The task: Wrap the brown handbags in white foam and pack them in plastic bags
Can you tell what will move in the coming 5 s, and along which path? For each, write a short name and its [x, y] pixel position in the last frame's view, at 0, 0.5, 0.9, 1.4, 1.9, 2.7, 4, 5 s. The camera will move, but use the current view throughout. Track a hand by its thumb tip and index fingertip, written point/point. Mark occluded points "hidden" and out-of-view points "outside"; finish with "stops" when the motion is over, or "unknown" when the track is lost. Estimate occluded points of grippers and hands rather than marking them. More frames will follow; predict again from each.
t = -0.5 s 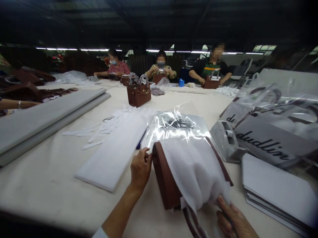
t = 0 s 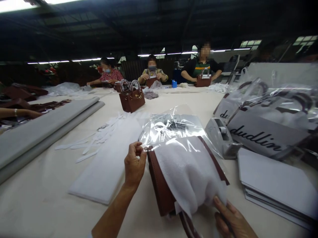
brown handbag wrapped in white foam: [185, 175] [177, 170] [184, 177] [183, 162] [176, 167] [161, 175] [174, 169] [176, 162]
clear printed plastic bag: [171, 132] [174, 133] [163, 134] [194, 133] [181, 137] [155, 153] [179, 156] [176, 154]
left hand: [143, 148]/[142, 146] [175, 179]/[177, 159] [206, 151]/[205, 150] [172, 175]/[175, 162] [153, 153]/[152, 150] [150, 216]/[138, 192] [194, 212]/[201, 193] [148, 190]/[134, 173]
right hand: [214, 198]/[212, 204] [211, 193]/[204, 187] [215, 196]/[203, 182] [216, 190]/[206, 187] unknown

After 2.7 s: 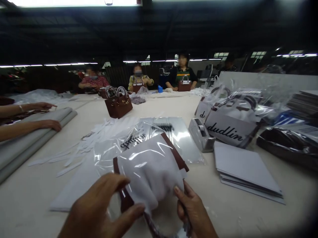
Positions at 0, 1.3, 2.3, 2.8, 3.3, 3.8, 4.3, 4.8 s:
brown handbag wrapped in white foam: [150, 173] [161, 166] [162, 159] [159, 150] stops
clear printed plastic bag: [142, 152] [162, 152] [162, 153] [160, 148] stops
white cardboard sheet: [243, 167] [243, 167] [243, 167] [243, 167] [243, 167] [237, 159] stops
left hand: [138, 205]/[127, 188] [176, 196]/[178, 176] [138, 189]/[124, 175] unknown
right hand: [176, 186]/[174, 183] [190, 183]/[188, 185] [185, 174]/[186, 172] [189, 170]/[185, 166] [238, 171]/[235, 152] [243, 176]/[237, 160] [241, 178]/[237, 161] [243, 177]/[237, 164]

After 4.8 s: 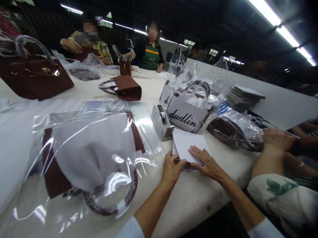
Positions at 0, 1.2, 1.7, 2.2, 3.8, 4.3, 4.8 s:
brown handbag wrapped in white foam: [92, 153] [92, 153] [92, 153] [92, 153] [92, 153] [93, 160] [88, 147]
clear printed plastic bag: [87, 162] [87, 162] [87, 162] [87, 162] [87, 162] [98, 149] [91, 139]
white cardboard sheet: [190, 145] [189, 146] [187, 197] hidden [87, 140] [87, 140] [82, 122]
white cardboard sheet with tan back: hidden hidden hidden [186, 198] [194, 150] [183, 197] hidden
left hand: [185, 161]/[184, 160] [180, 147]/[181, 159] [163, 230]/[157, 234] [1, 221]/[20, 201] [114, 236]/[117, 225] [108, 211]/[111, 208] [94, 192]/[97, 182]

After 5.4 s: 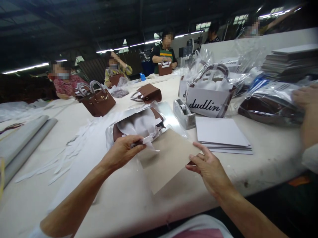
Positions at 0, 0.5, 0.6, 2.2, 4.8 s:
white cardboard sheet with tan back: [166, 159] [154, 147] [155, 143] hidden hidden
left hand: [146, 146]/[146, 145] [147, 143]/[147, 142] [147, 143]/[147, 141] [145, 153]/[144, 146] [130, 103]/[123, 109]
right hand: [188, 155]/[193, 145] [166, 148]/[172, 140] [162, 144]/[168, 136] [149, 142]/[151, 144] unknown

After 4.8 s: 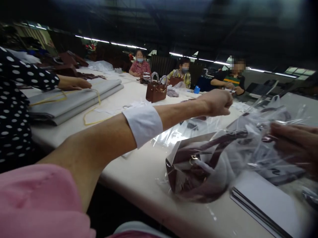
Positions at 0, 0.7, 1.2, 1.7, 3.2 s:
brown handbag wrapped in white foam: hidden hidden [218, 157] [232, 152] [214, 150]
clear printed plastic bag: hidden hidden [224, 157] [256, 141] [224, 145]
left hand: [225, 112]/[220, 113] [253, 115]/[242, 114] [228, 101]/[219, 91] [238, 138]/[243, 140] [203, 118]/[189, 126]

